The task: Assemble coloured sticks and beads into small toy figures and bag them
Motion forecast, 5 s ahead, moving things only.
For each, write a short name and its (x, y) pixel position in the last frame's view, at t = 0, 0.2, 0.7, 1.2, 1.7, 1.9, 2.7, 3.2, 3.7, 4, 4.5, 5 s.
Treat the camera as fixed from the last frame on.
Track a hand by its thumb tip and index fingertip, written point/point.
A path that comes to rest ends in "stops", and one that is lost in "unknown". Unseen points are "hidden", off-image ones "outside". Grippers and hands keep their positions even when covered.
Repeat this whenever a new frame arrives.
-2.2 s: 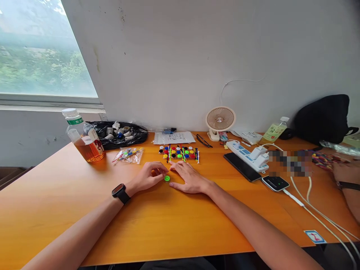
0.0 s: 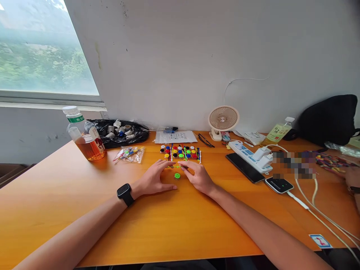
green stick: (174, 167) (176, 169) (174, 169) (174, 170) (176, 173) stops
left hand: (178, 187)/(178, 165) (173, 172)/(176, 169) (167, 177)/(166, 172) (163, 180)/(166, 173) (172, 174)/(171, 174) (173, 177)/(175, 174) (175, 178)/(182, 177) (171, 177)/(179, 179) (171, 177)/(178, 181) (171, 178)/(177, 181) (168, 167)/(173, 163) (164, 163)/(168, 160)
right hand: (182, 169)/(177, 164) (182, 171)/(178, 170) (183, 170)/(182, 173) (183, 172)/(182, 174) (182, 174)/(182, 178) (183, 176)/(182, 180) (184, 175)/(185, 179) (182, 175)/(182, 180) (182, 176)/(182, 180) (182, 176)/(182, 180) (184, 164)/(184, 163) (186, 160)/(187, 167)

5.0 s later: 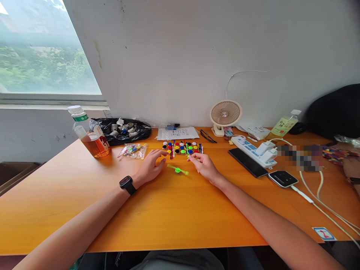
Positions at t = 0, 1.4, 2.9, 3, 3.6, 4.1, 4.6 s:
green round bead: (178, 170) (175, 171) (187, 163) (187, 163) hidden hidden hidden
green stick: (178, 170) (174, 173) (184, 161) (184, 162) (180, 162) stops
left hand: (166, 159)/(170, 156) (167, 163)/(176, 156) (168, 165)/(168, 168) (168, 164)/(167, 170) (166, 163)/(169, 165) (167, 169)/(169, 172) (155, 203)/(170, 166)
right hand: (188, 155)/(189, 162) (177, 172)/(173, 169) (188, 164)/(186, 162) (188, 164)/(185, 160) (182, 170)/(178, 166) (181, 171)/(176, 167) (178, 175)/(172, 170)

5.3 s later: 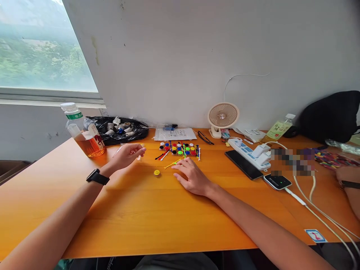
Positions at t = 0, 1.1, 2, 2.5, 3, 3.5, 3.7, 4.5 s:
yellow round bead: (157, 173) (157, 173) (157, 173) (164, 173) (170, 174) (176, 175) stops
yellow stick: (173, 164) (173, 164) (173, 164) (169, 177) (167, 199) (173, 173) (174, 170) (176, 174)
left hand: (145, 150)/(141, 156) (141, 147)/(140, 149) (148, 157)/(153, 156) (163, 175)/(165, 175) (173, 179)/(181, 176) (172, 177)/(174, 176) (171, 173)/(173, 174) (170, 176)/(179, 175)
right hand: (176, 175)/(171, 170) (175, 178)/(171, 174) (175, 177)/(170, 168) (176, 178)/(173, 180) (174, 194)/(170, 199) (178, 176)/(176, 178) (179, 173)/(178, 173) (181, 176)/(178, 180)

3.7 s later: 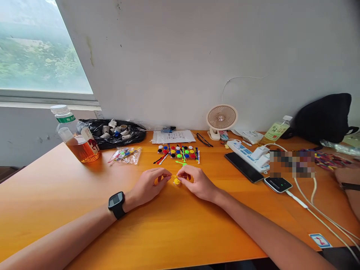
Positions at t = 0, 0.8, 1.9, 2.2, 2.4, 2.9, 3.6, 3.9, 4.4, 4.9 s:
left hand: (170, 179)/(173, 180) (169, 182)/(179, 180) (168, 180)/(172, 163) (166, 173)/(169, 163) (162, 168)/(163, 161) (159, 169)/(162, 166) (155, 166)/(157, 167) (153, 165)/(155, 163) (155, 164)/(158, 164) (148, 165)/(152, 164)
right hand: (179, 178)/(178, 179) (181, 181)/(178, 186) (186, 161)/(183, 171) (185, 163)/(185, 172) (184, 165)/(184, 173) (185, 164)/(185, 173) (184, 167)/(193, 177) (183, 168)/(194, 178) (183, 169)/(193, 179) (182, 171)/(190, 180)

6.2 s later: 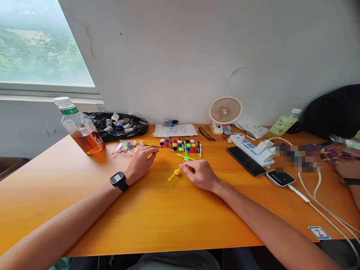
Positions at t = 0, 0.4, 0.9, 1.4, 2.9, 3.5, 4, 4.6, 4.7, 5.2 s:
yellow stick: (175, 174) (173, 172) (173, 172) (170, 173) hidden (202, 162) stops
red round bead: (166, 145) (166, 145) (166, 145) (166, 145) (166, 145) (177, 173) stops
red stick: (159, 148) (159, 148) (159, 148) (160, 148) (165, 166) (171, 168) (175, 169) stops
left hand: (155, 152)/(159, 153) (155, 153)/(160, 153) (155, 153)/(160, 154) (154, 154)/(159, 153) (156, 166)/(164, 168) (159, 166)/(168, 168) (166, 173)/(174, 173) (168, 173)/(176, 176) (168, 173)/(176, 176) (171, 177)/(178, 174)
right hand: (181, 165)/(188, 175) (181, 166)/(188, 176) (180, 168)/(186, 176) (179, 175)/(174, 173) (193, 161)/(192, 161) (177, 173)/(177, 174) (181, 166)/(181, 162) (182, 170)/(181, 170) (181, 170)/(181, 170) (178, 168)/(180, 171)

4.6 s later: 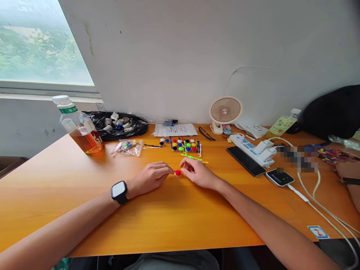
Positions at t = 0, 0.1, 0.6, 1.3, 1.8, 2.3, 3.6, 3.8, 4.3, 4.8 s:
black stick: (153, 146) (153, 146) (153, 146) (153, 146) (153, 146) (153, 146) (159, 155) stops
white stick: (150, 148) (150, 148) (150, 148) (150, 148) (150, 148) (150, 148) (161, 154) stops
left hand: (168, 173)/(175, 175) (168, 173)/(176, 175) (171, 177)/(178, 174) (171, 179)/(176, 175) (169, 174)/(175, 158) (162, 161)/(165, 160) (159, 159)/(164, 156) (158, 158)/(162, 157) (158, 157)/(159, 156) (159, 158)/(161, 159)
right hand: (181, 170)/(181, 169) (181, 170)/(181, 169) (178, 168)/(179, 171) (179, 169)/(180, 172) (183, 157)/(182, 161) (186, 155)/(189, 162) (186, 157)/(191, 166) (185, 157)/(191, 167) (184, 159)/(190, 169) (182, 161)/(188, 170)

